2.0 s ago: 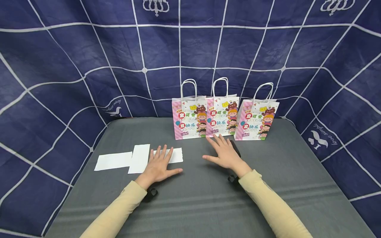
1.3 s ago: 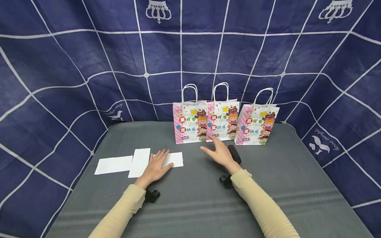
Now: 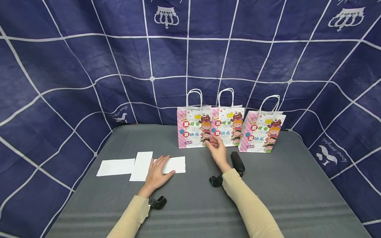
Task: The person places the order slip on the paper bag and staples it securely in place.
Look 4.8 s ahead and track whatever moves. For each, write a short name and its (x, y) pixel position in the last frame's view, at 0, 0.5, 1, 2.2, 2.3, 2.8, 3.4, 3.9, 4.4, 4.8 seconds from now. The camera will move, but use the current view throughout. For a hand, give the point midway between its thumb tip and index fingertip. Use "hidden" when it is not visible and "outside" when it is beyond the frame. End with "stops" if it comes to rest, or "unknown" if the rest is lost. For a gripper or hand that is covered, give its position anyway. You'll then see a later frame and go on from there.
white paper order slip: (171, 165) (169, 166) (169, 165) (162, 172) (163, 172) (175, 170) (186, 157) (190, 153) (191, 155) (193, 158)
pink cartoon paper bag: (194, 128) (194, 128) (193, 128) (192, 138) (192, 139) (191, 144) (193, 147) (195, 152) (193, 159) (195, 163)
left hand: (169, 165) (169, 166) (168, 166) (153, 163) (153, 164) (166, 163) (177, 156) (181, 154) stops
right hand: (207, 139) (207, 140) (206, 142) (207, 152) (207, 153) (207, 158) (208, 163) (211, 167) stops

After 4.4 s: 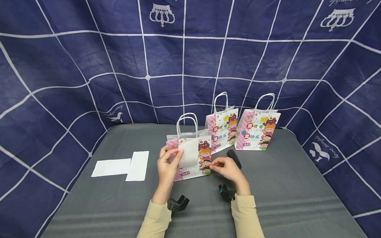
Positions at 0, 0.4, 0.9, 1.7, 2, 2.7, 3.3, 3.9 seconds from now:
white paper order slip: (188, 153) (190, 156) (195, 159) (197, 162) (195, 163) stops
pink cartoon paper bag: (190, 158) (192, 162) (197, 164) (196, 168) (196, 169) stops
left hand: (178, 153) (180, 153) (186, 155) (179, 155) (179, 151) (181, 157) stops
right hand: (209, 169) (209, 166) (206, 154) (206, 155) (207, 156) (210, 153) (212, 152) (234, 147)

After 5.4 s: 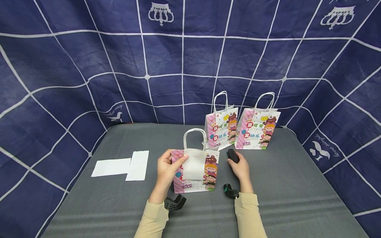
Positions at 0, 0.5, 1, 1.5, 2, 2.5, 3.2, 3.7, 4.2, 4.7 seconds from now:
white paper order slip: (194, 165) (194, 165) (194, 165) (194, 164) (195, 165) (195, 165) (201, 171) (203, 173) stops
pink cartoon paper bag: (195, 171) (195, 171) (195, 171) (195, 171) (195, 171) (195, 171) (202, 177) (204, 179) stops
black stapler: (234, 157) (234, 156) (236, 151) (236, 148) (233, 147) (229, 150) (220, 154) (221, 154) (217, 152) (214, 153)
left hand: (182, 157) (182, 157) (182, 157) (182, 157) (182, 157) (183, 157) (190, 163) (193, 164) stops
right hand: (233, 157) (233, 156) (235, 150) (236, 142) (235, 139) (232, 143) (221, 149) (222, 152) (216, 149) (215, 150)

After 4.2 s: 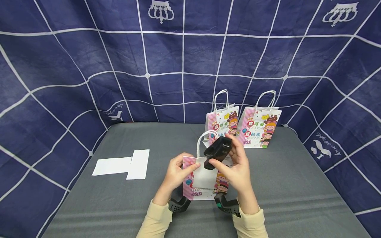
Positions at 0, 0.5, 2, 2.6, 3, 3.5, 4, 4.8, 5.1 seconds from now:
black stapler: (218, 152) (216, 153) (212, 156) (208, 158) (208, 157) (208, 157) stops
left hand: (195, 165) (195, 165) (199, 167) stops
right hand: (217, 149) (216, 149) (209, 155) (205, 156) (205, 156) (211, 154) (209, 153) (207, 167) (205, 168)

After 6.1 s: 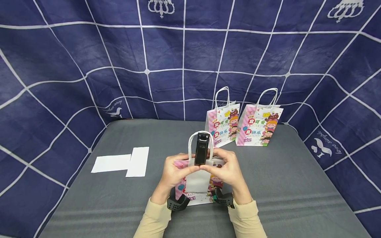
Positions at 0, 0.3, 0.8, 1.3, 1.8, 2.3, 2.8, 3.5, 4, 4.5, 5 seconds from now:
white paper order slip: (198, 177) (198, 176) (198, 176) (198, 175) (197, 171) (197, 168) (190, 159) (188, 157) (188, 156) (188, 155) (181, 145)
pink cartoon paper bag: (199, 182) (199, 181) (198, 182) (200, 180) (199, 177) (198, 175) (190, 165) (188, 163) (189, 162) (189, 161) (182, 151)
black stapler: (201, 149) (202, 150) (202, 153) (207, 151) (214, 148) (220, 142) (225, 139) (226, 139) (226, 141) (223, 145) (220, 150)
left hand: (195, 165) (196, 165) (194, 164) (185, 163) (182, 159) (181, 156) (172, 148) (166, 146) (168, 155) (170, 164) (163, 153)
right hand: (202, 164) (202, 164) (201, 163) (209, 155) (215, 152) (218, 146) (225, 142) (231, 140) (231, 142) (227, 145) (224, 149)

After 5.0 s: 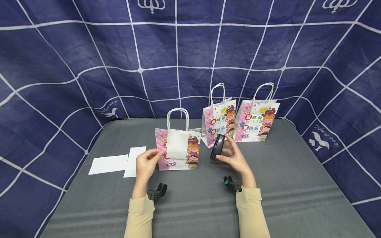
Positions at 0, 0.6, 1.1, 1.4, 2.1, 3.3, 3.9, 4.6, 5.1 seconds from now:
white paper order slip: (177, 144) (173, 133) (174, 130) (174, 129) (167, 125) (169, 121) stops
pink cartoon paper bag: (178, 150) (174, 139) (176, 136) (175, 136) (168, 131) (169, 126) stops
black stapler: (217, 147) (212, 157) (208, 160) (208, 161) (206, 165) stops
left hand: (159, 153) (156, 145) (159, 149) (159, 151) (154, 149) (155, 148) (136, 156) (133, 158) (133, 158)
right hand: (220, 146) (213, 154) (210, 157) (209, 158) (208, 161) (212, 152) (220, 146) (224, 142) (226, 138)

